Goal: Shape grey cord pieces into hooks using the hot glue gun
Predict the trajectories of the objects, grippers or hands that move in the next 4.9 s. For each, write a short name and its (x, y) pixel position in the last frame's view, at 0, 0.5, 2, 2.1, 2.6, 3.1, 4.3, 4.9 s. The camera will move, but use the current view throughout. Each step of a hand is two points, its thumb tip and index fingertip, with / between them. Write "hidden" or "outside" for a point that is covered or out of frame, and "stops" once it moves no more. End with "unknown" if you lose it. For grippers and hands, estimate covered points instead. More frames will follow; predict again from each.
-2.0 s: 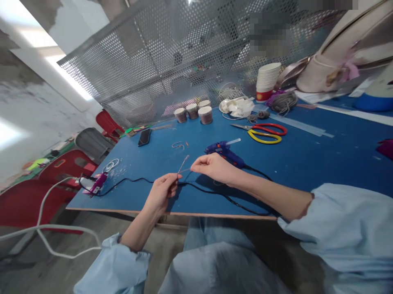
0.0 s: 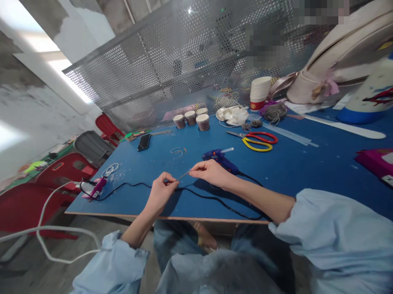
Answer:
grey cord-wrapped wire: (181, 177) (182, 166) (185, 166) (185, 167) (186, 167) (187, 169) (190, 164) (189, 165)
left hand: (181, 180)/(175, 182) (181, 168)/(182, 173) (186, 171)/(181, 172) (186, 172)/(181, 172) (185, 169)/(184, 172) (187, 172)/(183, 174) (189, 164)/(190, 168) (188, 167)/(186, 171)

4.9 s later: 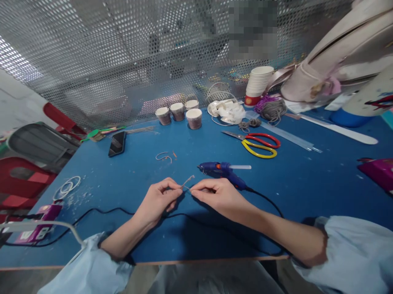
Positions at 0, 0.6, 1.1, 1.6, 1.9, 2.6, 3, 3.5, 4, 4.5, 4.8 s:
left hand: (184, 189)/(180, 193) (182, 189)/(185, 194) (184, 191)/(181, 196) (184, 193)/(176, 195) (183, 192)/(185, 191) (180, 189)/(180, 192) (181, 189)/(180, 194) (178, 186)/(180, 183) (180, 189)/(183, 186) (182, 193)/(184, 191) (182, 193)/(182, 190)
right hand: (193, 192)/(188, 195) (193, 190)/(189, 193) (193, 190)/(189, 193) (193, 192)/(189, 196) (192, 191)/(188, 195) (192, 190)/(189, 194) (193, 189)/(190, 193) (201, 201)/(196, 204) (203, 187)/(193, 181) (193, 187)/(187, 186) (193, 185)/(191, 188)

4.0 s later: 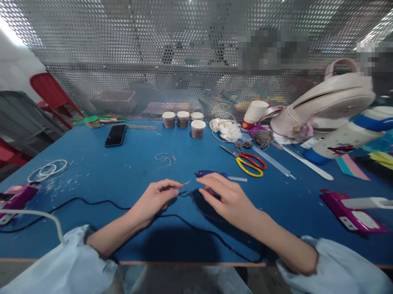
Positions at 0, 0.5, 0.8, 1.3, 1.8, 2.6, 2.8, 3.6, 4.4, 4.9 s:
grey cord-wrapped wire: (182, 186) (184, 190) (184, 189) (185, 191) (184, 191) (180, 188) (180, 187) (196, 194) (197, 196) (187, 185)
left hand: (181, 190)/(182, 188) (183, 193)/(183, 192) (183, 193)/(182, 191) (184, 191)/(181, 193) (184, 189)/(180, 191) (181, 183)/(185, 187) (180, 182)/(182, 184) (199, 193)/(194, 199) (195, 196)/(195, 199) (189, 185)/(189, 184)
right hand: (205, 190)/(196, 183) (195, 189)/(190, 187) (195, 188)/(192, 190) (195, 192)/(193, 197) (193, 192)/(192, 196) (229, 190)/(233, 187) (216, 187)/(217, 186) (199, 185)/(196, 184) (201, 189)/(206, 187) (209, 179)/(209, 182)

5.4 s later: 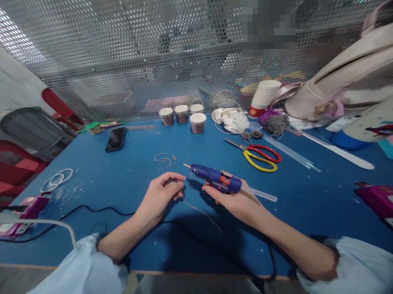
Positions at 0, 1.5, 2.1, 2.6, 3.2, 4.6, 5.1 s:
blue hot glue gun: (218, 180) (210, 192) (214, 190) (212, 193) (212, 193) (215, 193) (215, 193)
right hand: (206, 186)/(208, 185) (208, 198)/(207, 196) (209, 195)/(210, 195) (209, 199)/(209, 198) stops

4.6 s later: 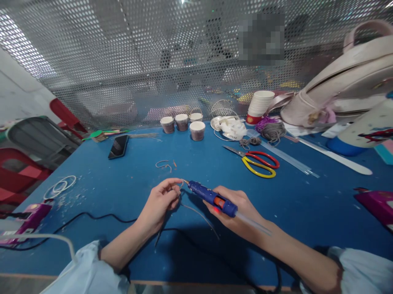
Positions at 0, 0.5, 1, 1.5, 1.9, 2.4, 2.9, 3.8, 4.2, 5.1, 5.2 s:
grey cord-wrapped wire: (181, 188) (181, 188) (180, 188) (180, 187) (180, 187) (181, 187) (181, 188) (184, 192) stops
blue hot glue gun: (214, 198) (214, 198) (215, 198) (218, 196) (216, 195) (218, 195) (220, 175) (214, 175) stops
left hand: (182, 190)/(183, 182) (181, 189)/(182, 182) (181, 189)/(182, 182) (181, 188)/(182, 182) (181, 190)/(182, 184) (180, 190)/(183, 184) (180, 193)/(183, 185) (182, 198)/(186, 189) (187, 200)/(191, 193) (183, 198)/(181, 189) (182, 197)/(181, 189)
right hand: (209, 203)/(211, 204) (209, 203)/(211, 204) (208, 201)/(212, 206) (208, 199)/(213, 204) (208, 199)/(213, 204) (208, 199)/(212, 203) (212, 179)/(214, 183) (202, 191)/(198, 190) (193, 192)/(186, 190) (195, 192)/(194, 197) (195, 192)/(194, 197)

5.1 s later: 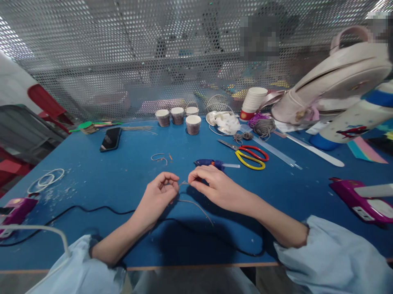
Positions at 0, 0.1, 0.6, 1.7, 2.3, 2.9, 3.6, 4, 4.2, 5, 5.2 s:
grey cord-wrapped wire: (181, 185) (181, 184) (180, 184) (184, 188) (183, 195) (184, 192) (182, 189) (183, 192) (182, 192) (180, 185) (180, 185)
left hand: (180, 188)/(178, 180) (179, 188)/(177, 180) (183, 187)/(178, 182) (186, 188)/(179, 194) (187, 195)/(181, 203) (185, 194)/(181, 201) (183, 189)/(181, 196) (185, 194)/(180, 203) (182, 188)/(179, 198) (181, 185)/(178, 192) (182, 184)/(178, 192)
right hand: (192, 182)/(191, 187) (192, 182)/(191, 187) (192, 183)/(190, 187) (193, 180)/(189, 180) (188, 187)/(184, 186) (189, 182)/(186, 184) stops

